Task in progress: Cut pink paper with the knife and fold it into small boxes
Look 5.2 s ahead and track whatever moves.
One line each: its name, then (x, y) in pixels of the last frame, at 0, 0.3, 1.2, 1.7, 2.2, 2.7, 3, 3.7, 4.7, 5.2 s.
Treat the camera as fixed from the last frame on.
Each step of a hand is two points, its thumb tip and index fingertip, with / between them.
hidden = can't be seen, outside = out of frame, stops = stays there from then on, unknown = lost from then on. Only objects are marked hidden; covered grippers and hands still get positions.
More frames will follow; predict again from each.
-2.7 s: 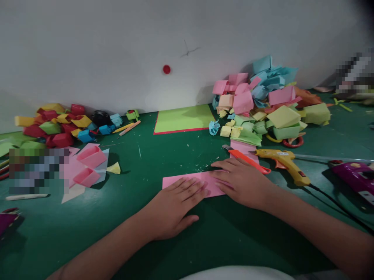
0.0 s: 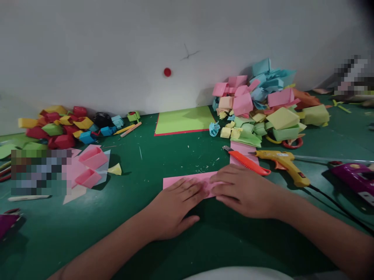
left hand: (198, 220)/(208, 194) (197, 220)/(206, 193) (197, 220)/(207, 193) (197, 219)/(210, 195) (197, 216)/(206, 200) (190, 205)/(195, 206) (185, 202)/(187, 208) (169, 201)/(171, 211) (169, 197)/(172, 204) (161, 200)/(164, 209)
right hand: (219, 194)/(212, 193) (217, 207)/(208, 203) (218, 204)/(213, 205) (221, 201)/(217, 207) stops

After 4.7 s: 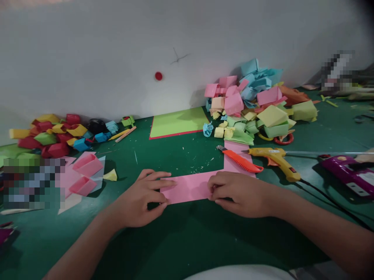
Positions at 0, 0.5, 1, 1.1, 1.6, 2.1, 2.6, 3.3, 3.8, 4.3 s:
left hand: (164, 201)/(168, 207) (156, 204)/(159, 213) (150, 195)/(152, 204) (154, 191)/(158, 196) (184, 215)/(194, 202) (182, 211)/(194, 202) (181, 210)/(194, 202) (195, 217)/(201, 200) (166, 206)/(181, 208) (148, 204)/(163, 214)
right hand: (218, 201)/(214, 207) (218, 201)/(214, 207) (219, 201)/(213, 207) (219, 201)/(213, 207) (215, 202)/(204, 204) (214, 204)/(210, 206) (224, 200)/(226, 208) (225, 198)/(230, 206) stops

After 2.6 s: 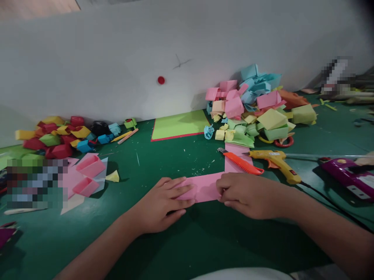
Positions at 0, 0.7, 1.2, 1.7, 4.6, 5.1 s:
left hand: (182, 212)/(196, 204) (197, 219)/(203, 202) (168, 207)/(182, 209) (150, 205)/(165, 215) unknown
right hand: (225, 202)/(227, 210) (226, 200)/(231, 207) (227, 198)/(229, 207) (227, 198)/(229, 207) (226, 196)/(229, 204) (227, 197)/(233, 204)

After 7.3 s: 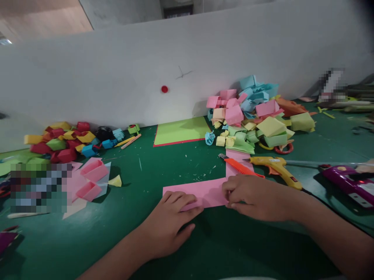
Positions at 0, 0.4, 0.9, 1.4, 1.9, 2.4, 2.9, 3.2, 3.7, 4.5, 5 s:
pink paper sheet: (198, 194) (197, 194) (198, 193) (198, 194) (197, 195) (196, 198) (196, 198) (196, 194) (195, 188) stops
left hand: (190, 224)/(204, 209) (190, 224)/(205, 210) (190, 224)/(205, 209) (189, 221)/(204, 209) (176, 206)/(178, 198) (182, 210)/(182, 199) (185, 211)/(186, 207) (179, 201)/(188, 194) (179, 200)/(188, 191) (184, 209)/(195, 193) (188, 218)/(195, 195)
right hand: (231, 205)/(235, 213) (235, 203)/(243, 215) unknown

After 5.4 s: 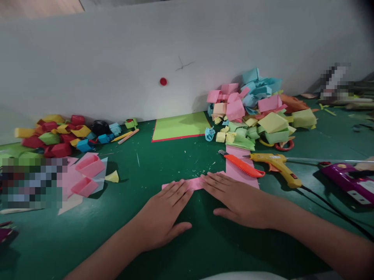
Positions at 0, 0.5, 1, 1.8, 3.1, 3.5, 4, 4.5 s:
right hand: (213, 213)/(200, 185) (213, 214)/(200, 185) (212, 214)/(199, 186) (208, 198)/(199, 188) (232, 170)/(236, 181) (221, 190)/(212, 190) (228, 180)/(230, 187) (210, 199)/(198, 192)

